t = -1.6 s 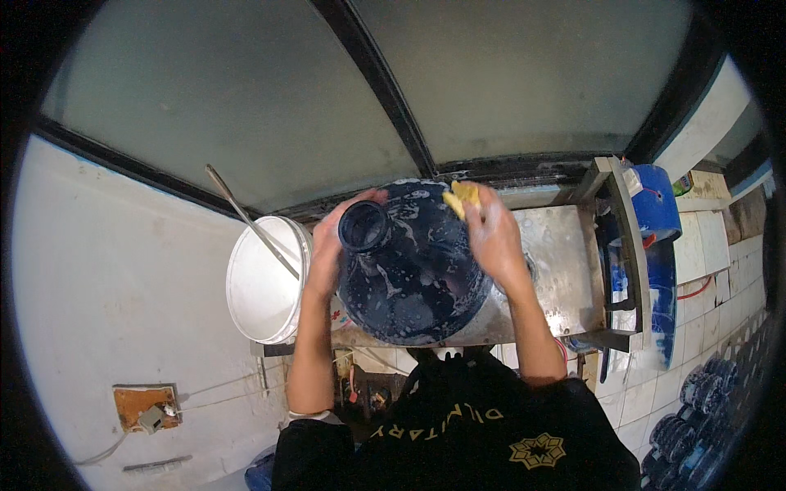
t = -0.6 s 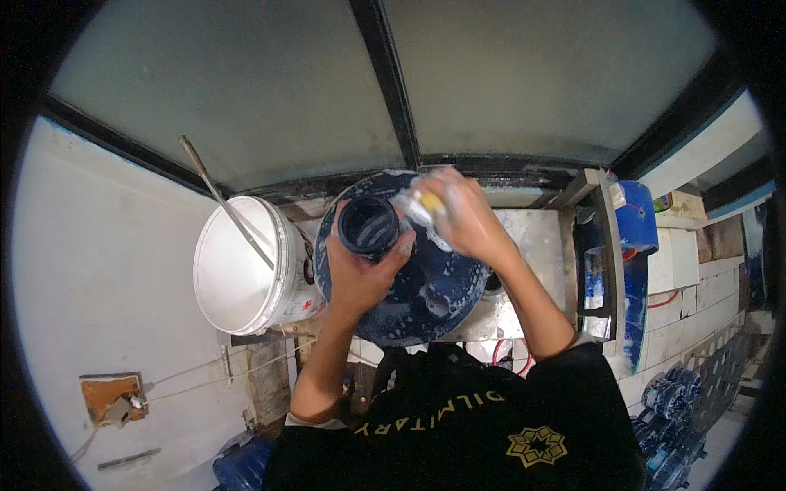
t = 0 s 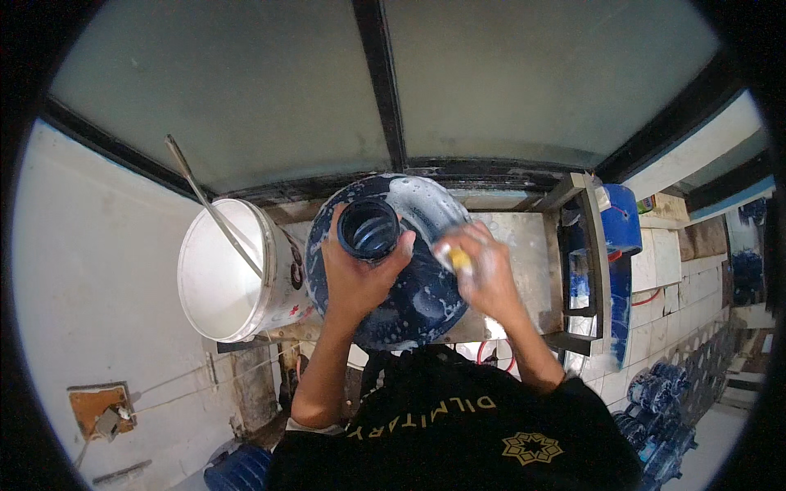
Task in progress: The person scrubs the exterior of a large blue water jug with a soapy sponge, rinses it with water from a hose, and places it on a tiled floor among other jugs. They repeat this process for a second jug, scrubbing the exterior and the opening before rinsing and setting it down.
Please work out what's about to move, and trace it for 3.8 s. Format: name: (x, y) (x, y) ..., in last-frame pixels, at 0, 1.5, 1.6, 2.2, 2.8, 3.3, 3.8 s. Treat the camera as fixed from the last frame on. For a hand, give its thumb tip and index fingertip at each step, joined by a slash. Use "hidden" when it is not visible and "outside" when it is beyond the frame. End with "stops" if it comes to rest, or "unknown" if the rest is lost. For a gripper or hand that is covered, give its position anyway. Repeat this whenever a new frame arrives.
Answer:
yellow sponge: (458, 258) (435, 211) (434, 210) (476, 194) (235, 312) (254, 294) (254, 294)
long metal-handled brush with white head: (224, 223) (224, 223) (224, 223) (224, 223) (224, 223) (280, 206) (276, 347)
left hand: (409, 239)/(383, 218) (396, 234)/(383, 216) (397, 236)/(382, 217) (407, 247)/(381, 208) (180, 340)/(169, 331) (187, 353)/(182, 344) (188, 281)/(208, 237)
right hand: (454, 257)/(439, 246) (429, 228)/(430, 196) (428, 229)/(430, 197) (475, 204)/(478, 189) (231, 316)/(228, 299) (288, 273)/(290, 268) (309, 382)/(317, 369)

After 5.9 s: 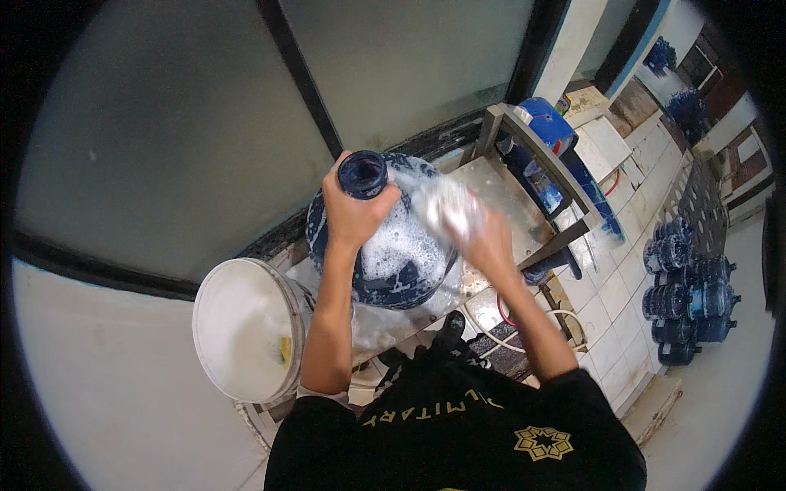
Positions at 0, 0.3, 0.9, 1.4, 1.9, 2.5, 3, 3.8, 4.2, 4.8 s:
long metal-handled brush with white head: (461, 227) (460, 225) (491, 242) (462, 179) (440, 168) (447, 171) (426, 301) (474, 231) (415, 290) (457, 268)
left hand: (394, 185)/(377, 178) (387, 185)/(370, 178) (385, 185)/(371, 176) (382, 188)/(372, 177) (392, 186)/(378, 179) (399, 192)/(392, 181) (378, 207)/(393, 183) (394, 192)/(390, 182) (385, 181)/(379, 178) (393, 185)/(389, 175)
right hand: (439, 218)/(450, 193) (439, 227)/(447, 196) (474, 225)/(479, 206) (374, 145)/(386, 144) (407, 160)/(420, 136) (418, 162)/(421, 146) (397, 284)/(428, 251) (447, 206)/(471, 181) (383, 272)/(401, 238) (423, 240)/(451, 213)

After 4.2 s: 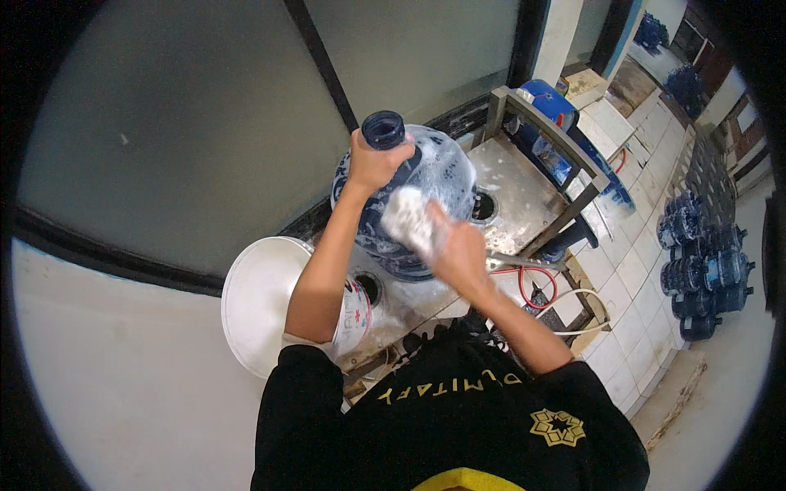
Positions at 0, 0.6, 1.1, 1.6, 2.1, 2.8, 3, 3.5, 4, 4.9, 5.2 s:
long metal-handled brush with white head: (448, 242) (485, 222) (480, 213) (494, 211) (481, 207) (455, 237) (459, 193) (468, 178) (469, 197) (458, 231) (463, 221)
left hand: (412, 145)/(406, 144) (420, 146)/(416, 138) (410, 135)/(404, 134) (419, 154)/(415, 142) (399, 131)/(391, 135) (393, 162)/(394, 143) (375, 163)/(375, 149) (392, 175)/(367, 147) (394, 172)/(374, 154) (410, 138)/(401, 134) (410, 140)/(407, 132)
right hand: (417, 229)/(431, 196) (451, 197)/(474, 173) (443, 189)/(466, 166) (462, 189)/(485, 163) (440, 189)/(463, 158) (414, 232)/(429, 194) (424, 172)/(446, 146) (417, 115)/(426, 138) (432, 158)/(427, 142) (420, 208)/(442, 177) (425, 195)/(451, 163)

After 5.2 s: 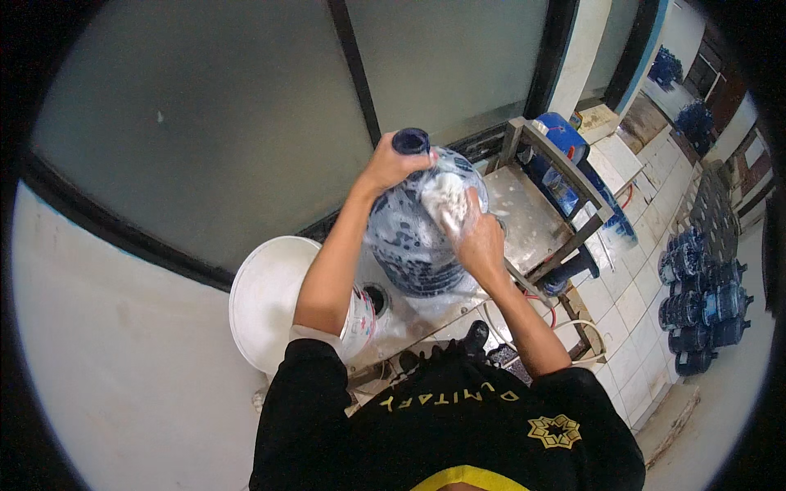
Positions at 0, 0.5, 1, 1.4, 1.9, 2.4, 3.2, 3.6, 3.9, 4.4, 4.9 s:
large blue water jug: (420, 221) (419, 223) (423, 222) (432, 214) (449, 230) (442, 230) (437, 241) (438, 241) (437, 246) (434, 251) (399, 261)
long metal-handled brush with white head: (475, 239) (465, 246) (487, 270) (493, 281) (523, 245) (509, 230) (507, 271) (522, 293) (538, 258) (542, 259) (527, 283)
left hand: (434, 160)/(432, 153) (435, 152)/(421, 143) (437, 163)/(428, 164) (426, 161)/(425, 161) (343, 174)/(341, 172) (342, 189)/(346, 188) (333, 205)/(334, 200) (333, 207)/(336, 204) (330, 207)/(333, 204) (323, 206)/(328, 201) (344, 199)/(351, 201)
right hand: (443, 213)/(469, 186) (437, 226)/(460, 202) (471, 256)/(489, 234) (484, 260)/(494, 240) (496, 213)/(509, 197) (470, 191)/(486, 179) (490, 248)/(498, 235) (506, 269)/(517, 257) (522, 239)/(533, 229) (532, 235)/(535, 234) (519, 276)/(519, 261)

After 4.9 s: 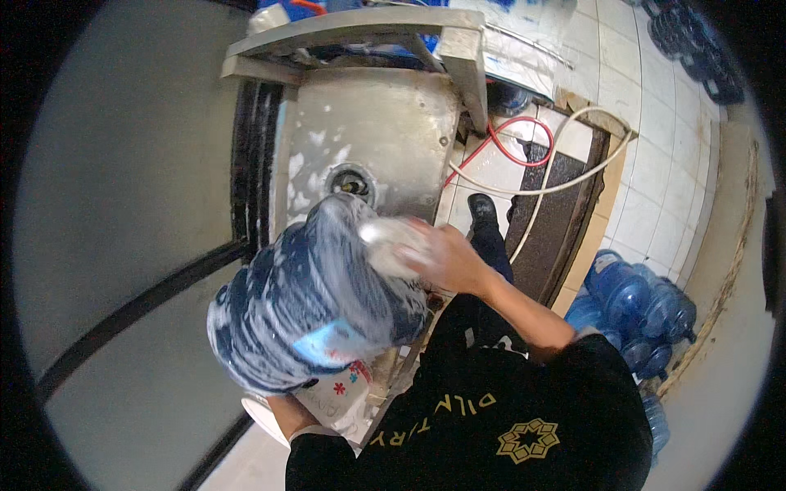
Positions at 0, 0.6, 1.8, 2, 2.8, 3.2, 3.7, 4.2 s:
large blue water jug: (314, 298) (310, 288) (309, 265) (305, 273) (299, 271) (300, 270) (292, 302) (290, 294)
long metal-handled brush with white head: (424, 255) (404, 302) (440, 211) (355, 188) (422, 304) (433, 318) (365, 290) (397, 314)
left hand: (227, 335)/(233, 319) (231, 329)/(241, 315) (218, 341)/(219, 336) (214, 341)/(216, 335) (202, 331)/(207, 324) (204, 333)/(212, 325) (213, 362)/(212, 354) (226, 370)/(221, 359)
right hand: (404, 260)/(389, 238) (395, 310)/(378, 293) (406, 202)/(425, 159) (303, 189)/(316, 141) (393, 298)/(411, 272) (404, 314)/(421, 282) (274, 277)/(290, 227) (349, 307)/(372, 268)

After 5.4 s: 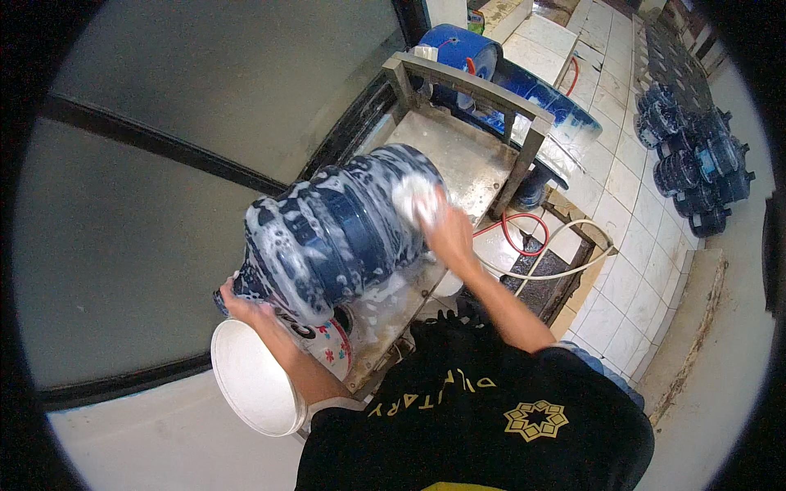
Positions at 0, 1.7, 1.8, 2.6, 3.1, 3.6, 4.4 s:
long metal-handled brush with white head: (440, 223) (433, 201) (453, 254) (450, 243) (430, 235) (420, 220) (424, 269)
left hand: (226, 278)/(235, 271) (229, 289)/(235, 282) (227, 280)/(236, 274) (232, 280)/(239, 277) (234, 281)/(244, 279) (238, 275)/(250, 273) (240, 274)/(250, 274)
right hand: (413, 205)/(430, 188) (403, 188)/(418, 168) (430, 238)/(443, 221) (424, 226)/(438, 208) (391, 218)/(406, 192) (365, 205)/(381, 182) (393, 252)/(405, 225)

